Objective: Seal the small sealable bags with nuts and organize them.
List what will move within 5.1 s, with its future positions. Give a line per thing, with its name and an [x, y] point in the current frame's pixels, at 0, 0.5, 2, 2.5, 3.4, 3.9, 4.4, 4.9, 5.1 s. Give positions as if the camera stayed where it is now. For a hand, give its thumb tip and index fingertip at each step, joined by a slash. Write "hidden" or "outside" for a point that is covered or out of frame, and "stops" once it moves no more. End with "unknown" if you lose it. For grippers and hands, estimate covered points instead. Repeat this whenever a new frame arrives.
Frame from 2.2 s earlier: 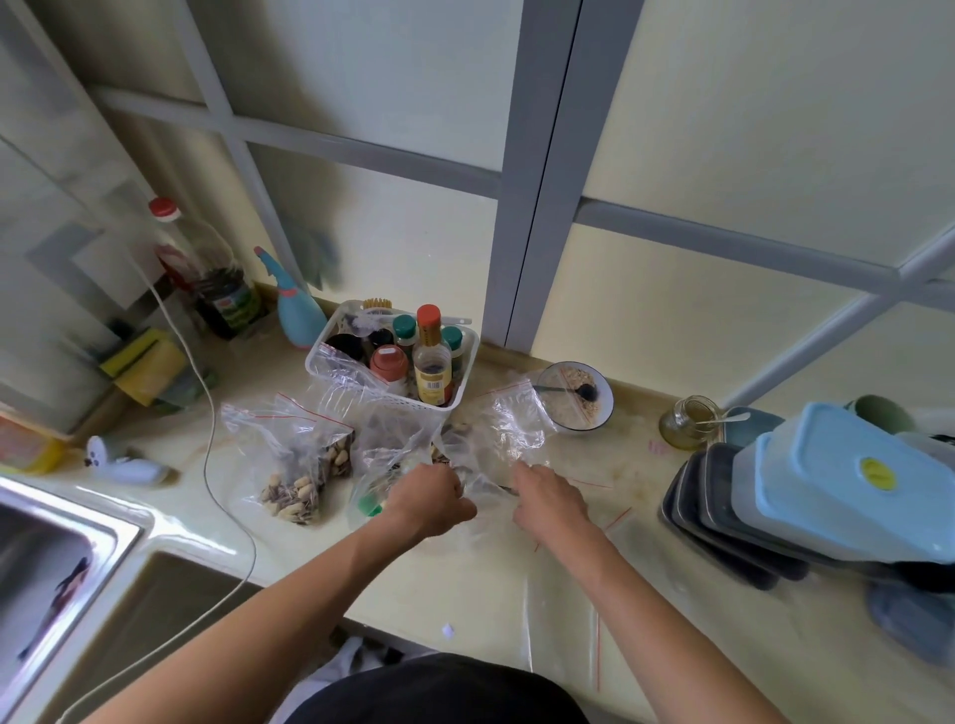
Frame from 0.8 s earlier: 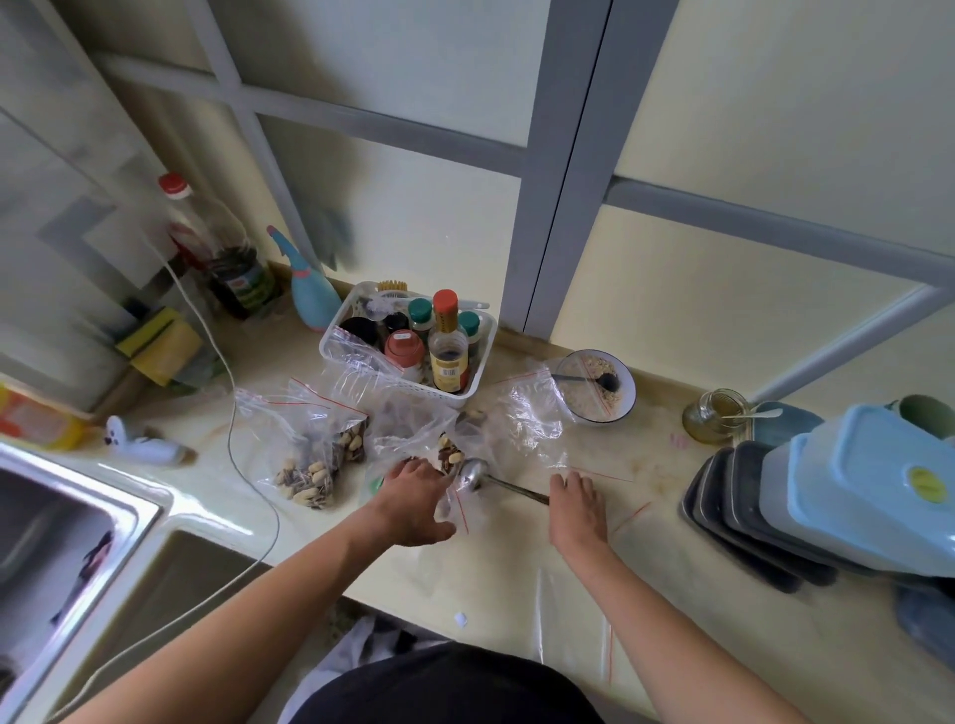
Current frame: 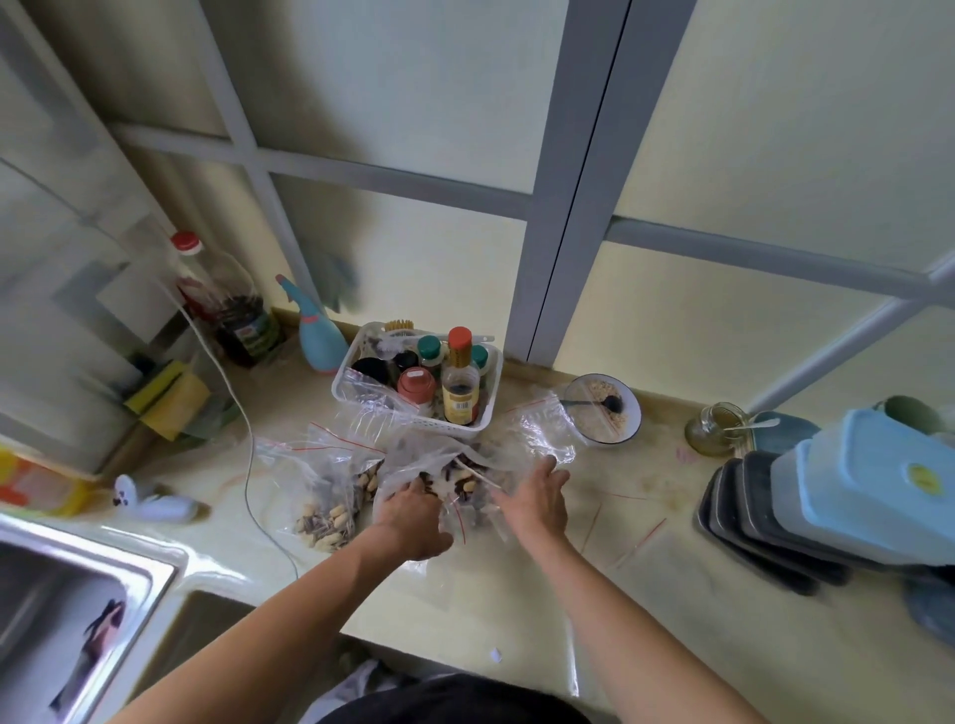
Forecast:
metal spoon: [483, 478] hidden [394, 489] [401, 480] [379, 490] [426, 508] [462, 498] [471, 480] [471, 471]
large translucent plastic bag of nuts: [445, 481] [439, 472] [450, 487] [439, 514] [431, 516] [439, 509] [452, 501] stops
small clear zip bag with red seal: [445, 528] [417, 508] [434, 475] [414, 565] [417, 515] [417, 517] [429, 509] stops
left hand: [451, 533]/[434, 510] [418, 508]/[391, 509] [428, 487]/[415, 470] [434, 556]/[429, 539] [424, 535]/[405, 512] [419, 520]/[413, 488] [439, 531]/[420, 488] [449, 532]/[421, 494] [457, 532]/[447, 513]
right hand: [489, 496]/[538, 468] [571, 461]/[561, 455] [499, 451]/[503, 460] [497, 452]/[501, 455] [485, 482]/[472, 488] [518, 489]/[506, 492] [554, 463]/[540, 473] [568, 460]/[552, 469] [561, 458]/[545, 468]

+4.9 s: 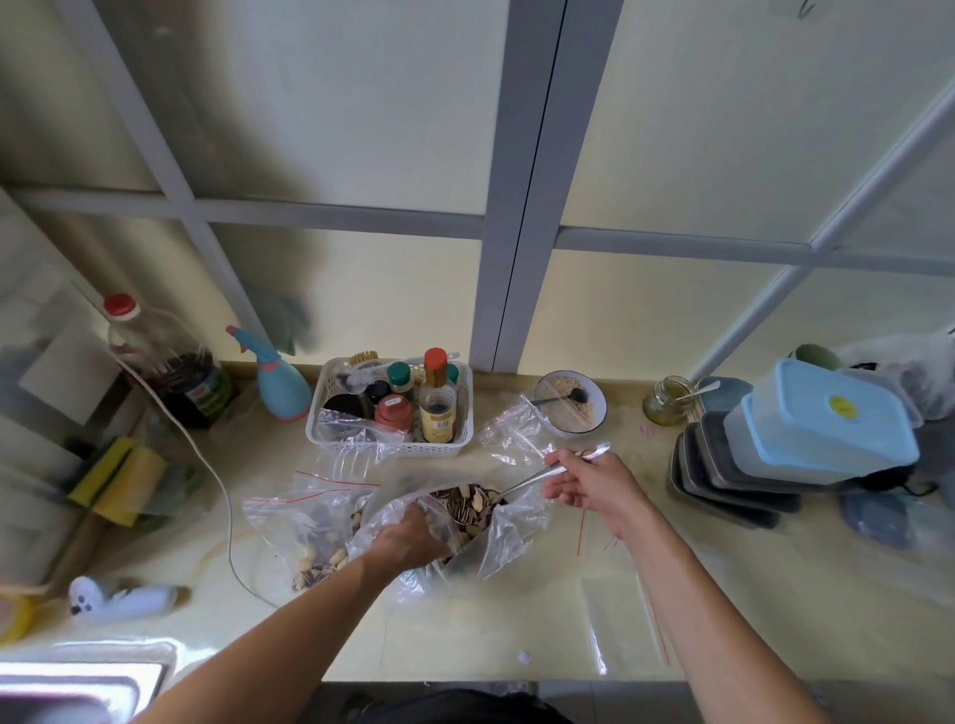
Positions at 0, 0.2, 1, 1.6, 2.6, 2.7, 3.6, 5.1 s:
metal spoon: [534, 479] [533, 476] [490, 445] [499, 430] [489, 463] [478, 468] [465, 504] [497, 485]
large translucent plastic bag of nuts: [460, 518] [463, 515] [456, 524] [456, 524] [435, 525] [434, 527] [429, 540] [446, 546]
small clear zip bag with red seal: [430, 534] [436, 534] [450, 480] [447, 494] [433, 592] [434, 593] [439, 581] [450, 516]
left hand: [461, 548]/[422, 519] [469, 547]/[454, 531] [470, 479]/[449, 458] [467, 486]/[450, 466] [459, 589]/[447, 578] [460, 590]/[449, 574] [447, 582]/[434, 560] [461, 529]/[447, 501]
right hand: [561, 454]/[548, 465] [554, 453]/[541, 465] [496, 446]/[480, 448] [529, 403]/[512, 412] [488, 460]/[492, 475] [478, 465]/[482, 479] [478, 494]/[465, 502] [506, 474]/[492, 480]

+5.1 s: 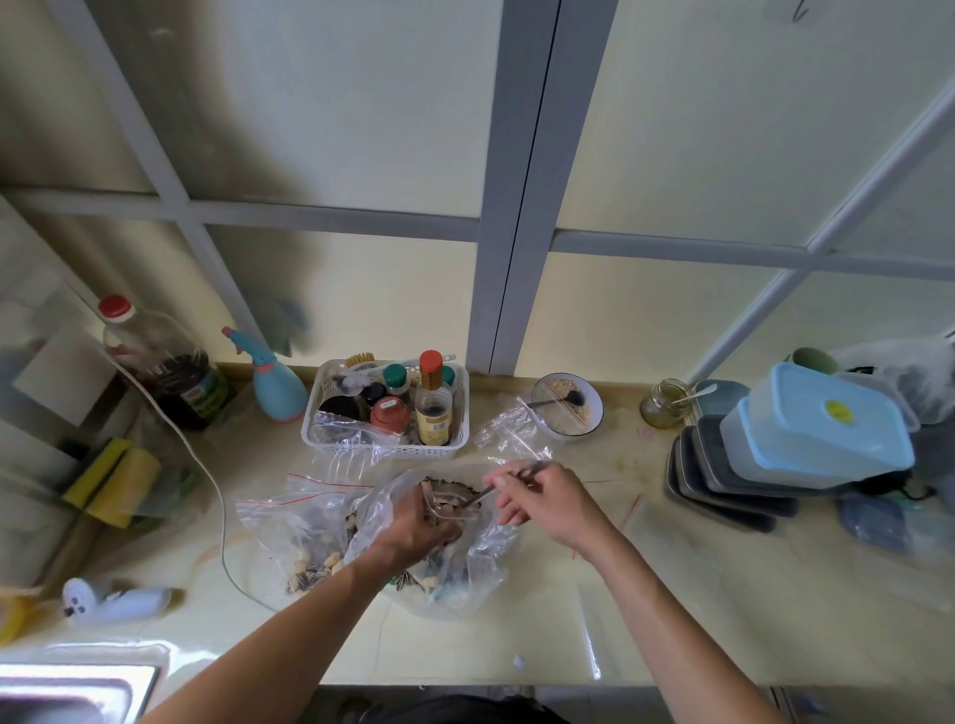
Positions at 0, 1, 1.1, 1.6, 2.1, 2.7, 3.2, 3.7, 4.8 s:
metal spoon: [491, 488] [493, 496] [493, 494] [532, 469] [523, 485] [511, 503] [517, 477] hidden [520, 482]
large translucent plastic bag of nuts: [440, 549] [436, 544] [437, 542] [454, 515] [481, 498] [478, 506] [481, 473] [450, 471] [456, 487]
small clear zip bag with red seal: [445, 519] [403, 488] [404, 484] [397, 483] [420, 458] [433, 469] [472, 466] [506, 485] [434, 479]
left hand: [455, 532]/[441, 504] [435, 493]/[409, 463] [437, 492]/[418, 469] [424, 506]/[406, 480] [451, 496]/[433, 472] [468, 505]/[446, 480] [501, 515]/[481, 485] [526, 535]/[509, 500] [450, 493]/[430, 482]
right hand: [500, 478]/[486, 483] [508, 471]/[507, 490] [487, 489]/[487, 510] [531, 463]/[540, 486] [566, 452]/[558, 457] [526, 460]/[527, 478] [507, 484]/[498, 487] [513, 499]/[510, 502] [542, 450]/[528, 470]

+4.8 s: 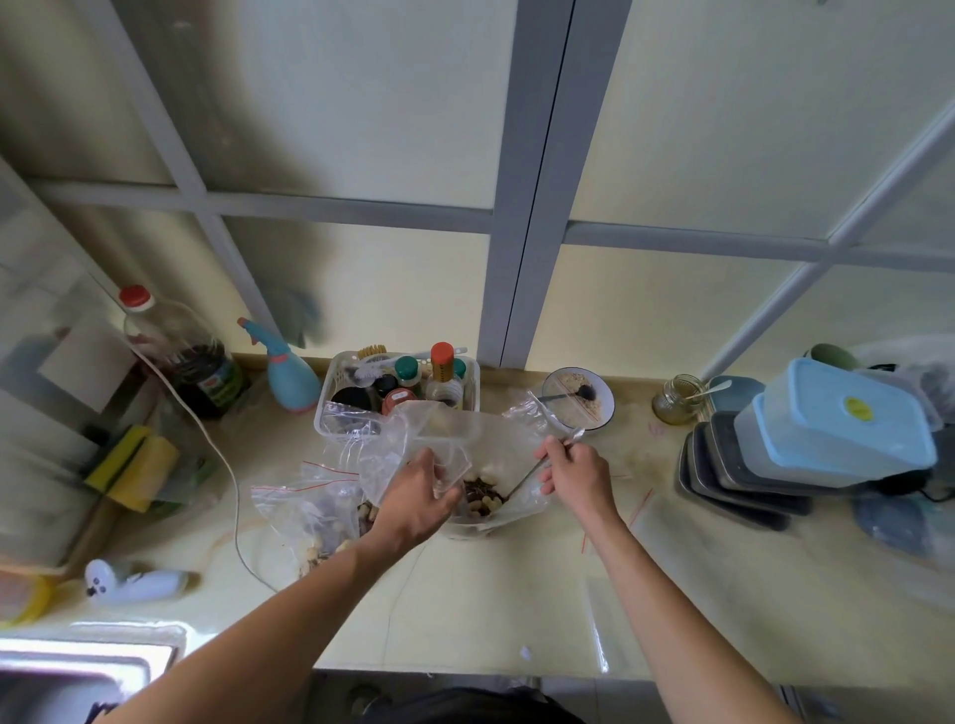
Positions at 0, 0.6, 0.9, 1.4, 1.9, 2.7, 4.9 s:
metal spoon: [530, 475] [540, 430] [522, 440] [469, 467] [481, 460] [488, 480] [512, 422]
small clear zip bag with red seal: [445, 470] [450, 479] [453, 486] [453, 490] [448, 482] [407, 447] [390, 465]
left hand: [460, 484]/[440, 473] [463, 487]/[442, 467] [469, 487]/[438, 461] [470, 490]/[438, 467] [459, 489]/[423, 445] [419, 448]/[415, 456] [421, 463]/[411, 446]
right hand: [552, 443]/[538, 462] [592, 390]/[568, 414] [567, 399]/[547, 425] [479, 451]/[469, 464] [503, 463]/[490, 471] [490, 455]/[497, 477] [529, 394]/[519, 419]

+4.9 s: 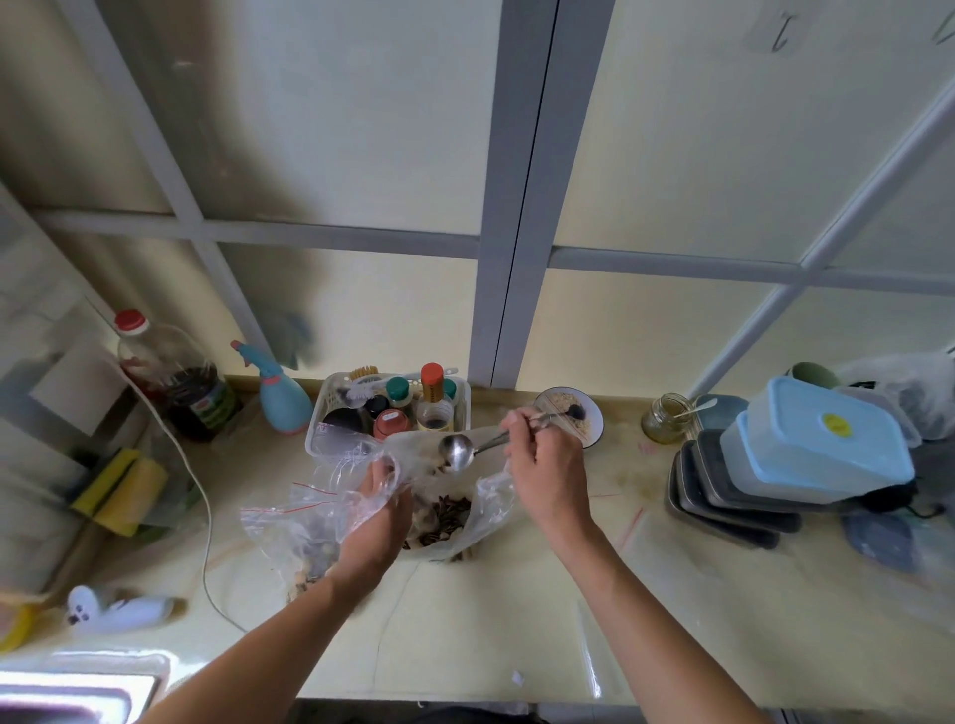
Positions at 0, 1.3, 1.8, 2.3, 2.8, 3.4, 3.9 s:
metal spoon: [500, 440] [450, 496] [480, 475] [503, 479] [526, 483] [529, 450] [531, 445]
large translucent plastic bag of nuts: [443, 500] [432, 496] [455, 513] [484, 475] [490, 508] [496, 512] [485, 510]
small clear zip bag with red seal: [380, 485] [373, 475] [420, 455] [492, 459] [413, 490] [414, 495] [400, 510]
left hand: [411, 483]/[401, 466] [403, 465]/[404, 471] [458, 456]/[454, 475] [547, 478]/[532, 489] [439, 493]/[438, 507] [425, 514]/[437, 507] [404, 509]/[413, 499]
right hand: [515, 413]/[506, 438] [451, 466]/[460, 487] [469, 470]/[460, 499] [535, 457]/[520, 477] [539, 453]/[530, 476] [564, 410]/[548, 436] [564, 396]/[547, 427]

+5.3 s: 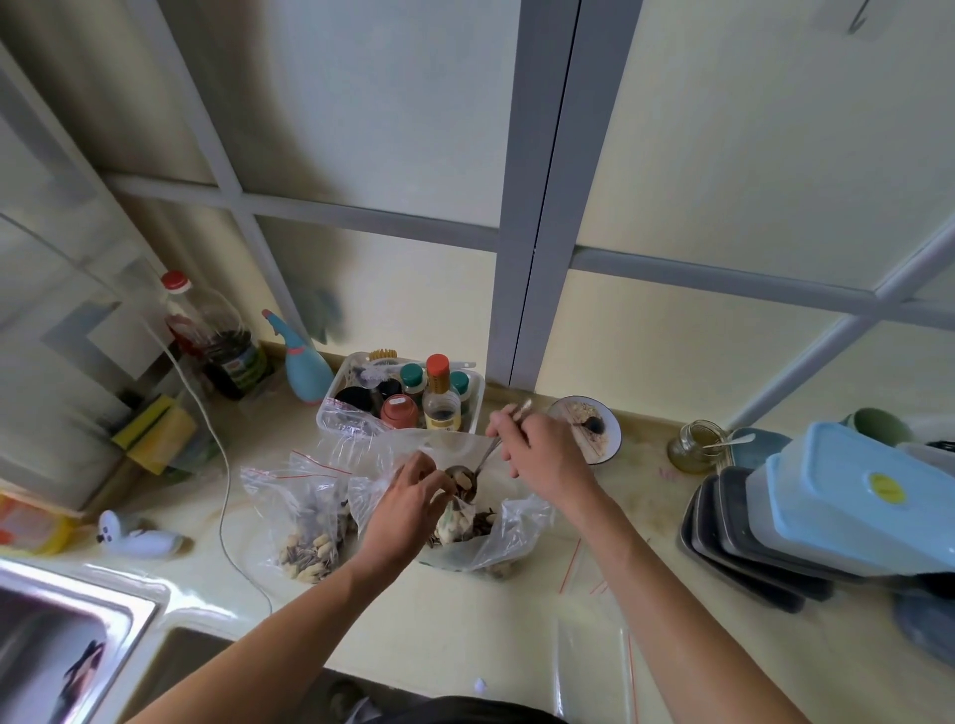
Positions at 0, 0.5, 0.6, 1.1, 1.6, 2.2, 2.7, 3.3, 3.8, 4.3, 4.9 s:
metal spoon: [491, 446] [475, 469] [474, 463] [519, 424] [518, 474] [484, 491] [460, 496] [456, 496] [461, 494] [517, 516] [537, 469]
large translucent plastic bag of nuts: [463, 515] [463, 515] [463, 515] [463, 515] [463, 510] [447, 523] [434, 506] [424, 505] [420, 507] [452, 502] [463, 495]
small clear zip bag with red seal: [452, 515] [451, 515] [451, 513] [449, 505] [448, 520] [429, 446] hidden hidden [295, 451] stops
left hand: [453, 498]/[450, 494] [446, 494]/[443, 491] [447, 493]/[444, 490] [447, 503]/[448, 499] [451, 510]/[449, 504] [402, 406]/[397, 409] [244, 375]/[241, 377] [304, 427]/[295, 454] [361, 431]/[359, 438] [413, 518]/[428, 497] [429, 498]/[415, 485]
right hand: [500, 410]/[495, 445] [483, 463]/[472, 474] [488, 456]/[479, 467] [543, 405]/[537, 415] [513, 454]/[518, 482] [492, 453]/[491, 477] [452, 457]/[456, 477] [466, 468]/[460, 490] [467, 472]/[465, 487] [542, 494]/[534, 513] [556, 444]/[559, 467]

